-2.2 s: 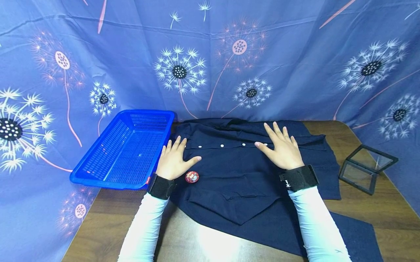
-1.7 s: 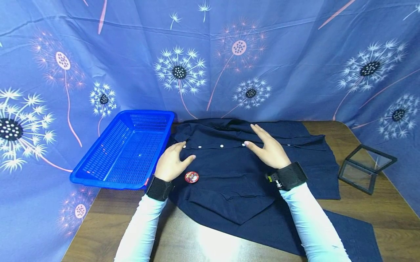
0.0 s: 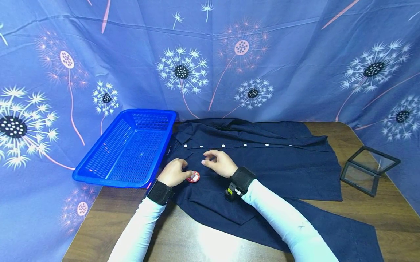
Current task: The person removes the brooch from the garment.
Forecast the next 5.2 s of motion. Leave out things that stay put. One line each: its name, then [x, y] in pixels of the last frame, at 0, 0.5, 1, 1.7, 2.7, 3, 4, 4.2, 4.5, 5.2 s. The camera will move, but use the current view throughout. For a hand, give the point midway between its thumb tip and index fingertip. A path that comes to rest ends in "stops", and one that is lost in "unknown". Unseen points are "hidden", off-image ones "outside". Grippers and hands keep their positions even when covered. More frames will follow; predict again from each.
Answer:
left hand: [193, 171] [194, 174] [194, 177] [193, 175] [191, 175] [192, 175] [197, 176] [197, 178] stops
right hand: [206, 159] [203, 166] [201, 171] [201, 173] [199, 175] [200, 177] [200, 176] stops

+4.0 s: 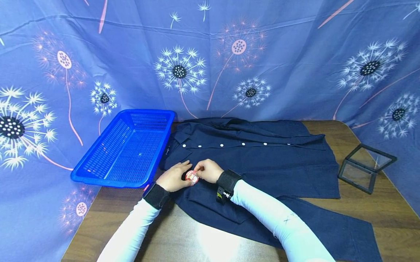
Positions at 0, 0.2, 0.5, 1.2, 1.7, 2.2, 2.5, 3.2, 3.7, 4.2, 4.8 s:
right hand: [198, 176] [199, 176] [199, 175] [199, 173] [199, 173] [198, 173] [198, 175] [196, 179] [198, 183] stops

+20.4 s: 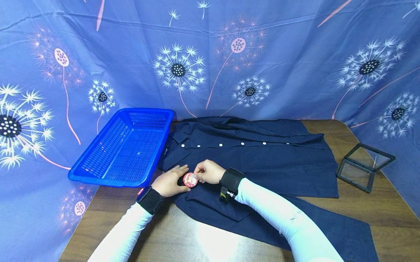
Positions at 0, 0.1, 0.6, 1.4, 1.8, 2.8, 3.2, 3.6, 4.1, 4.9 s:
round red brooch: [190, 180] [190, 180] [191, 182] [198, 176] [205, 169] [231, 143] [241, 138] [242, 138] stops
right hand: [199, 180] [199, 180] [199, 181] [207, 175] [214, 169] [241, 144] [251, 138] [252, 139] stops

